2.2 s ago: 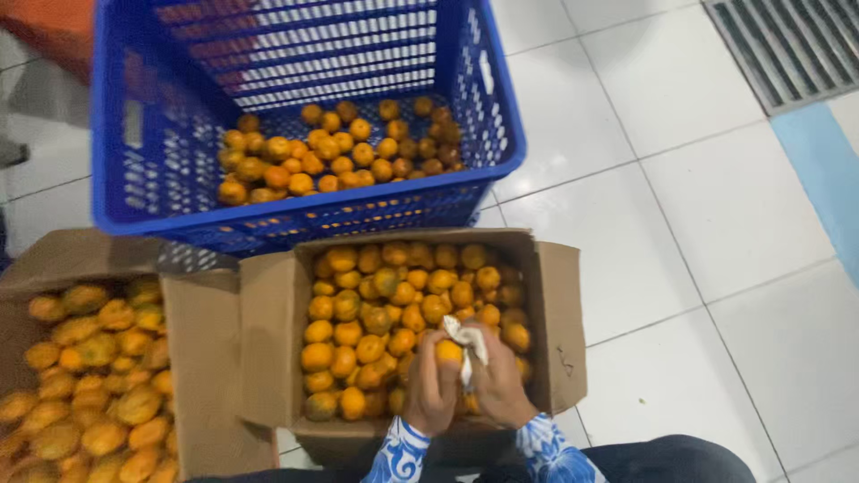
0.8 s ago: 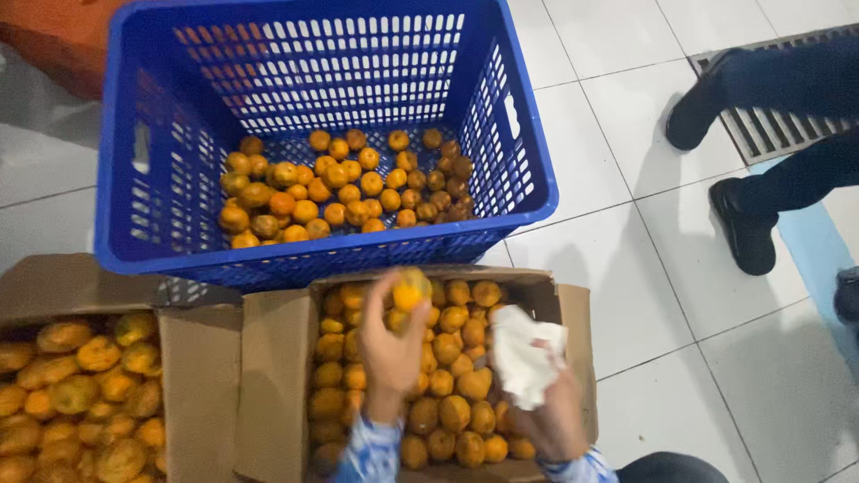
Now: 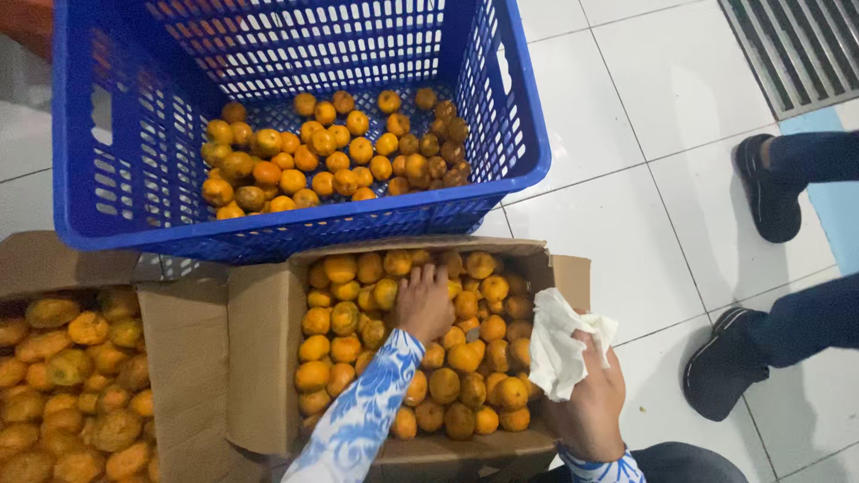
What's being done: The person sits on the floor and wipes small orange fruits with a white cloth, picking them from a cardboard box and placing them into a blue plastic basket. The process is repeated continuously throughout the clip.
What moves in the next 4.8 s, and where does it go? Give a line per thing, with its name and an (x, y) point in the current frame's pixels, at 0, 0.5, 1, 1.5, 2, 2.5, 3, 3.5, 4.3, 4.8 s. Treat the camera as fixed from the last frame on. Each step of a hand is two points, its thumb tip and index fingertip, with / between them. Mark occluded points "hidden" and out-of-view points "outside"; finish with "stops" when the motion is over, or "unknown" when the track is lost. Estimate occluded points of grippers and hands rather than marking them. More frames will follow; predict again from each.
white cloth: (564, 343) (535, 340) (465, 380) (491, 379) (541, 368) (588, 359) (560, 382) (495, 415) (497, 378) (482, 396)
small orange fruit: hidden (445, 330) (450, 402) (465, 388) (381, 217) hidden hidden hidden hidden hidden
small orange fruit: hidden hidden hidden hidden hidden hidden hidden (451, 420) (484, 416) (475, 430)
left hand: (445, 295)/(441, 269) (441, 317)/(446, 299) (445, 386)/(441, 371) (472, 403)/(455, 373) (391, 215)/(359, 185) (409, 276)/(414, 256) (389, 388)/(370, 369) (419, 390)/(452, 385) (500, 440)/(476, 402) (457, 395)/(459, 385)
right hand: (586, 332)/(569, 310) (544, 333)/(536, 313) (465, 391)/(461, 384) (498, 362)/(476, 361) (561, 357)/(538, 349) (614, 348)/(587, 327) (578, 373)/(556, 355) (496, 416)/(488, 399) (505, 368)/(480, 374) (483, 390)/(461, 386)

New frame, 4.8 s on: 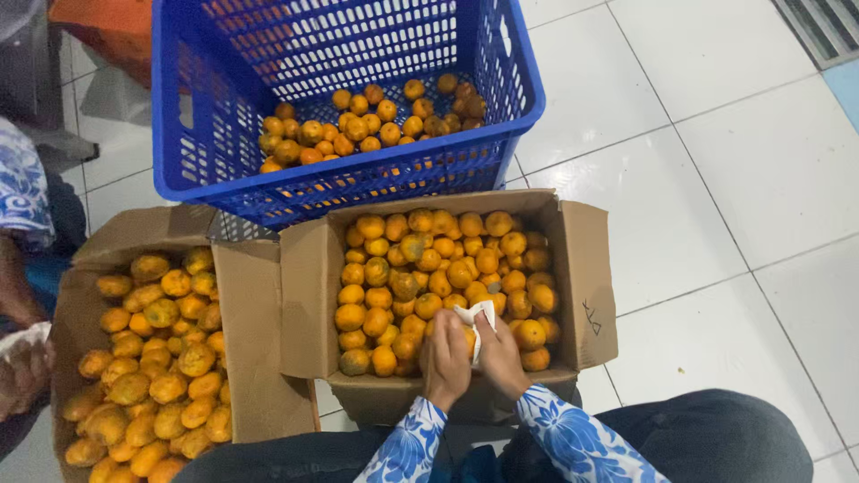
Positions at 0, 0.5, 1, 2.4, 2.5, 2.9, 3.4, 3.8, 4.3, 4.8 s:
white cloth: (476, 321) (603, 261) (578, 272) (476, 297) (473, 299) (491, 294) (477, 294) (653, 257) (668, 252) (525, 284)
small orange fruit: (464, 339) (381, 113) hidden hidden hidden hidden hidden hidden hidden hidden
left hand: (447, 307)/(453, 306) (415, 119)/(389, 99) (513, 314)/(496, 284) (460, 301)/(463, 288) (438, 304)/(445, 289) (491, 326)/(471, 297) (462, 285)/(468, 288) (426, 81)/(409, 84) (484, 281)/(492, 249) (497, 318)/(476, 288)
right hand: (476, 314)/(460, 314) (632, 248)/(609, 239) (602, 255)/(578, 244) (470, 294)/(464, 297) (469, 293)/(472, 293) (485, 295)/(478, 292) (473, 302)/(473, 298) (676, 244)/(657, 239) (704, 239)/(669, 229) (524, 281)/(520, 278)

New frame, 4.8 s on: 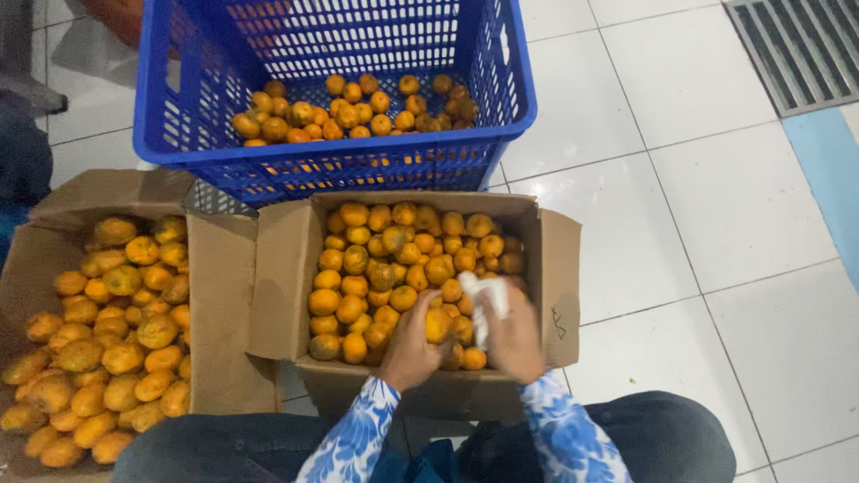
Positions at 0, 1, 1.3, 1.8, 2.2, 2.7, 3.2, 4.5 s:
white cloth: (485, 301) (448, 323) (448, 316) (504, 292) (541, 273) (548, 274) (505, 278) (447, 319)
small orange fruit: (435, 325) (424, 332) (423, 326) (406, 186) hidden hidden hidden hidden
small orange fruit: hidden hidden hidden hidden hidden hidden (467, 293) (409, 254)
left hand: (453, 333)/(434, 300) (412, 316)/(407, 295) (433, 320)/(422, 311) (426, 174)/(408, 167) (424, 125)/(417, 114) (479, 264)/(479, 231) (484, 302)/(471, 269) (415, 238)/(394, 229)
right hand: (483, 297)/(480, 294) (457, 301)/(440, 310) (448, 301)/(436, 306) (521, 279)/(499, 270) (567, 256)/(542, 244) (574, 257)/(553, 242) (505, 274)/(500, 274) (458, 312)/(452, 318)

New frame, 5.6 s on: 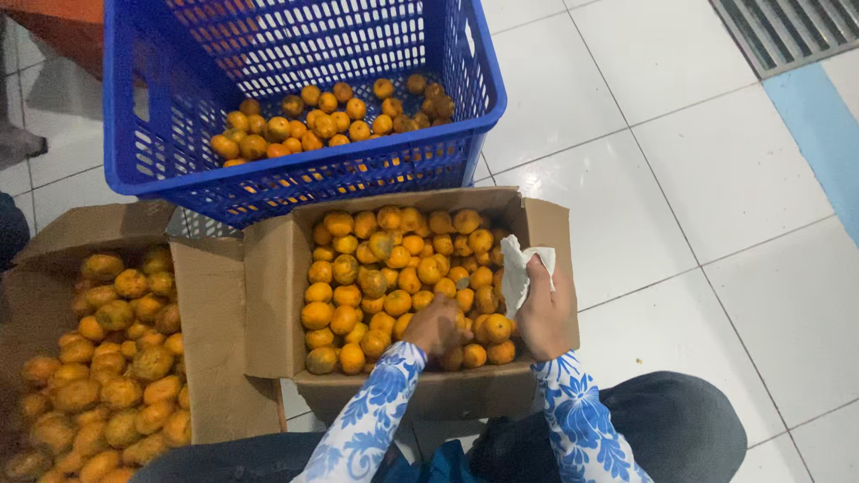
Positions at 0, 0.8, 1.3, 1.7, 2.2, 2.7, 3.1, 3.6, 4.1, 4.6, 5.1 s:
white cloth: (521, 272) (512, 275) (496, 282) (411, 336) (439, 314) (420, 313) (409, 333) (469, 294) (463, 296) (455, 301) (411, 337)
small orange fruit: hidden hidden (451, 328) (430, 321) (406, 313) (406, 327) hidden hidden hidden hidden hidden
left hand: (478, 338)/(456, 306) (507, 353)/(490, 308) (438, 301)/(459, 301) (392, 312)/(417, 310) (417, 312)/(416, 303) (396, 316)/(412, 309) (404, 310)/(421, 314) (358, 109)/(348, 99) (415, 332)/(416, 311) (421, 342)/(415, 314) (387, 324)/(406, 328)
right hand: (535, 258)/(516, 256) (525, 263)/(509, 262) (501, 270)/(488, 272) (406, 335)/(411, 328) (439, 296)/(425, 310) (417, 317)/(422, 314) (404, 327)/(408, 321) (476, 273)/(456, 279) (474, 275)/(457, 281) (457, 287)/(446, 298) (406, 334)/(409, 336)

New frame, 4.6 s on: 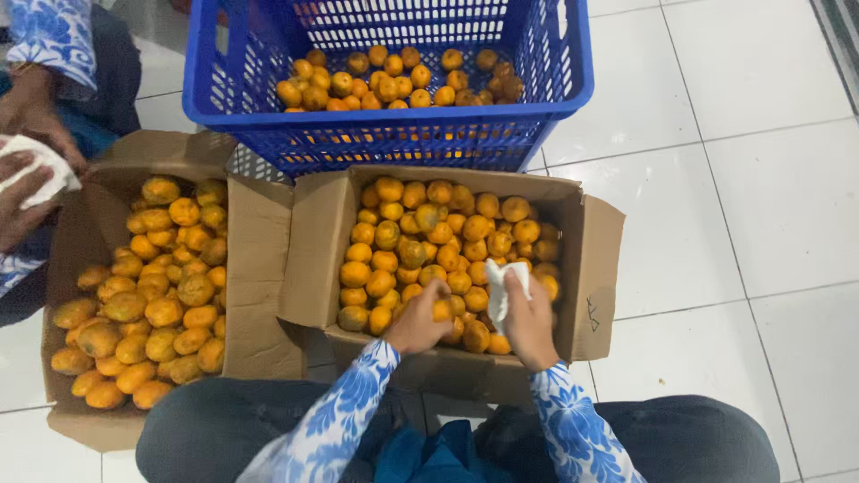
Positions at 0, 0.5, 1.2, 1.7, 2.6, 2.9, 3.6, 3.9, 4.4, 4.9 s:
white cloth: (503, 290) (451, 318) (484, 305) (478, 324) (578, 267) (580, 272) (590, 271) (563, 275) (447, 331) (468, 332)
small orange fruit: (440, 310) (434, 319) (471, 318) (458, 284) hidden hidden hidden hidden hidden hidden
small orange fruit: hidden hidden hidden hidden hidden hidden hidden (479, 319) (461, 321) (442, 324)
left hand: (456, 325)/(453, 296) (426, 300)/(443, 308) (464, 319)/(466, 296) (475, 266)/(458, 253) (494, 313)/(496, 284) (491, 347)/(479, 333) (514, 349)/(493, 330) (485, 309)/(500, 303) (432, 319)/(447, 327) (437, 315)/(437, 303)
right hand: (508, 276)/(494, 285) (447, 314)/(448, 317) (489, 289)/(468, 295) (487, 289)/(467, 292) (609, 250)/(581, 235) (610, 256)/(587, 240) (621, 251)/(591, 237) (582, 256)/(558, 255) (438, 341)/(446, 333) (466, 314)/(458, 324)

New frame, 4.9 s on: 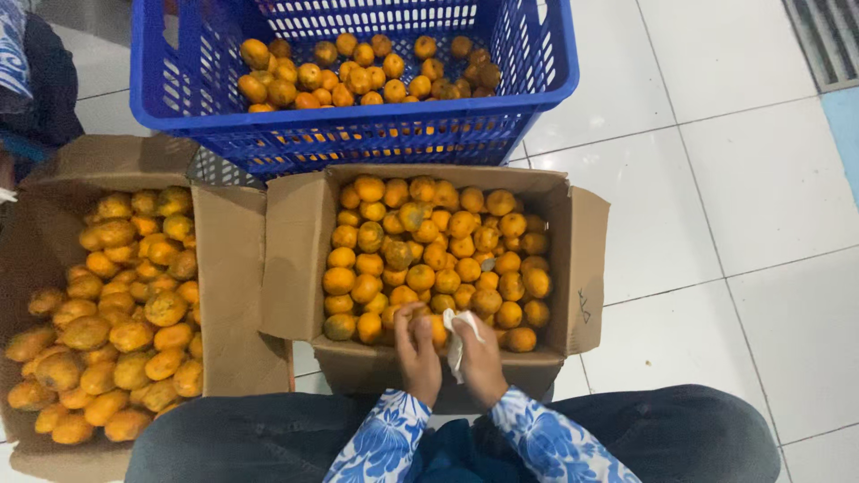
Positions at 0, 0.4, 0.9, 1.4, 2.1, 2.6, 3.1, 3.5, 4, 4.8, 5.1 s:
white cloth: (459, 337) (475, 321) (672, 296) (662, 294) (537, 285) (456, 295) (462, 304) (486, 293) (502, 299) (562, 264) (535, 270)
small orange fruit: (432, 330) (424, 304) (436, 80) hidden hidden hidden hidden hidden hidden hidden hidden
small orange fruit: hidden hidden hidden hidden (469, 320) (437, 306) (411, 288) (452, 308) (416, 207) hidden hidden
left hand: (426, 322)/(425, 309) (413, 274)/(433, 278) (448, 84)/(422, 55) (538, 263)/(547, 230) (447, 284)/(473, 285) (425, 287)/(437, 288) (401, 268)/(421, 270) (443, 297)/(434, 281) (448, 185)/(415, 176) (419, 142)/(406, 108) (433, 291)/(420, 258)
right hand: (456, 318)/(449, 330) (493, 300)/(478, 297) (707, 282)/(677, 274) (711, 284)/(679, 279) (538, 268)/(531, 273) (453, 286)/(450, 291) (469, 274)/(447, 283) (493, 280)/(476, 281) (518, 266)/(492, 265) (591, 242)/(567, 227) (552, 248)/(531, 247)

